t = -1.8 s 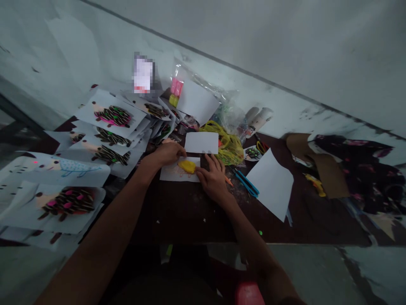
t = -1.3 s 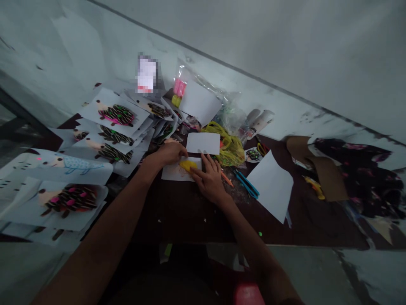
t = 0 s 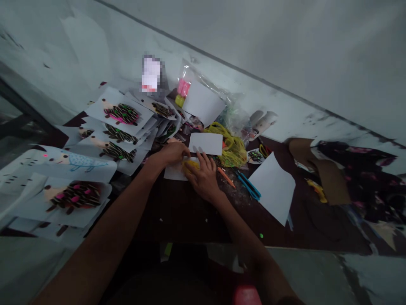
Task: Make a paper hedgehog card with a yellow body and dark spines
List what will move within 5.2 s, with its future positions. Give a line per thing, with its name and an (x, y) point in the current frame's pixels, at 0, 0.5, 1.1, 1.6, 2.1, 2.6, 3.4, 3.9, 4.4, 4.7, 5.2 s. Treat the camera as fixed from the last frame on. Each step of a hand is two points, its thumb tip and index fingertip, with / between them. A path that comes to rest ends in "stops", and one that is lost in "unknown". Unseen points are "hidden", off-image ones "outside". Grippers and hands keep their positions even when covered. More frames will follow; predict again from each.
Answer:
right hand: (186, 174)/(184, 165) (186, 177)/(184, 170) (178, 182)/(181, 172) (185, 178)/(186, 171) (182, 179)/(185, 175) (176, 181)/(180, 172) (178, 182)/(182, 172) (181, 179)/(181, 169) (183, 175)/(184, 169) (183, 175)/(181, 166) (186, 170)/(185, 163)

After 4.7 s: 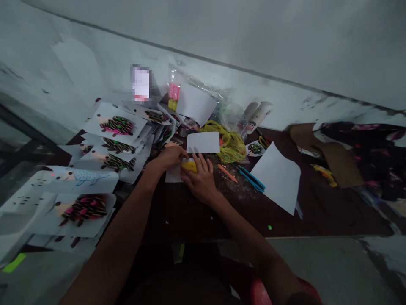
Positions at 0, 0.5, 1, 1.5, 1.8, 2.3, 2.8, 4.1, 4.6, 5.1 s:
right hand: (183, 177)/(181, 168) (186, 171)/(184, 165) (184, 173)/(182, 168) (183, 169)/(182, 165) (183, 170)/(180, 165) (187, 172)/(184, 167) (185, 169)/(181, 166) (186, 170)/(184, 165) (190, 171)/(187, 163) (187, 181)/(185, 174)

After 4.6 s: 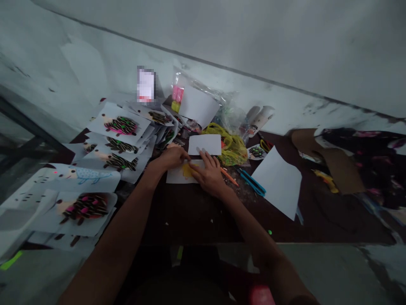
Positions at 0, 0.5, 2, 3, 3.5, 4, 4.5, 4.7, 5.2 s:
right hand: (191, 172)/(188, 164) (188, 182)/(186, 175) (198, 181)/(197, 174) (197, 180)/(198, 173) (194, 181)/(193, 172) (196, 179)/(195, 169) (202, 174)/(200, 167) (198, 178)/(197, 170) (199, 176)/(198, 169)

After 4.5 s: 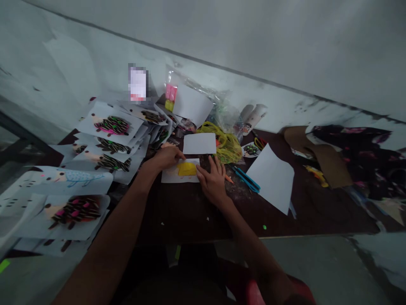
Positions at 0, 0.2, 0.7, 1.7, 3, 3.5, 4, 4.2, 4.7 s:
right hand: (198, 173)/(196, 166) (194, 177)/(193, 169) (195, 175)/(194, 168) (197, 174)/(197, 167) (189, 176)/(189, 167) (192, 172)/(190, 164) stops

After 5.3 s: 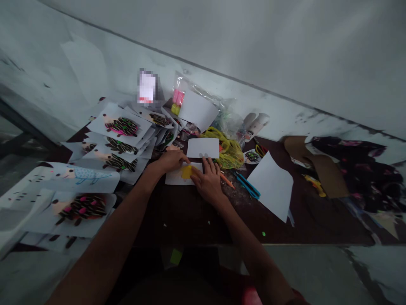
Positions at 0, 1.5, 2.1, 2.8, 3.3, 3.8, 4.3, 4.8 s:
right hand: (192, 175)/(192, 167) (189, 174)/(186, 167) (193, 175)/(192, 168) (192, 174)/(193, 167) (193, 175)/(194, 168) (194, 173)/(195, 167) (208, 177)/(199, 168) (204, 177)/(194, 167)

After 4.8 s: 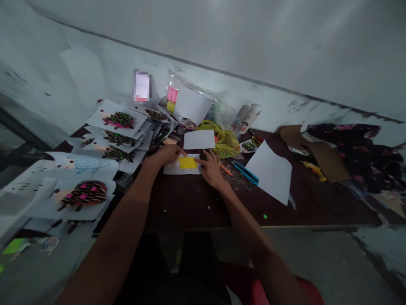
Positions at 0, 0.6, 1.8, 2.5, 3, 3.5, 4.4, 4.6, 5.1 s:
left hand: (176, 153)/(183, 154) (177, 153)/(184, 154) (177, 153)/(184, 154) (179, 146)/(183, 143) (177, 148)/(182, 148) (177, 149)/(182, 148) (181, 148)/(184, 147) (179, 148)/(185, 147) (178, 152)/(185, 154)
right hand: (202, 167)/(193, 159) (200, 165)/(191, 159) (203, 165)/(194, 158) (180, 154)/(178, 157) (125, 158)/(121, 159) (113, 156)/(112, 160) (174, 148)/(168, 147) (200, 156)/(194, 154) (202, 160)/(195, 158)

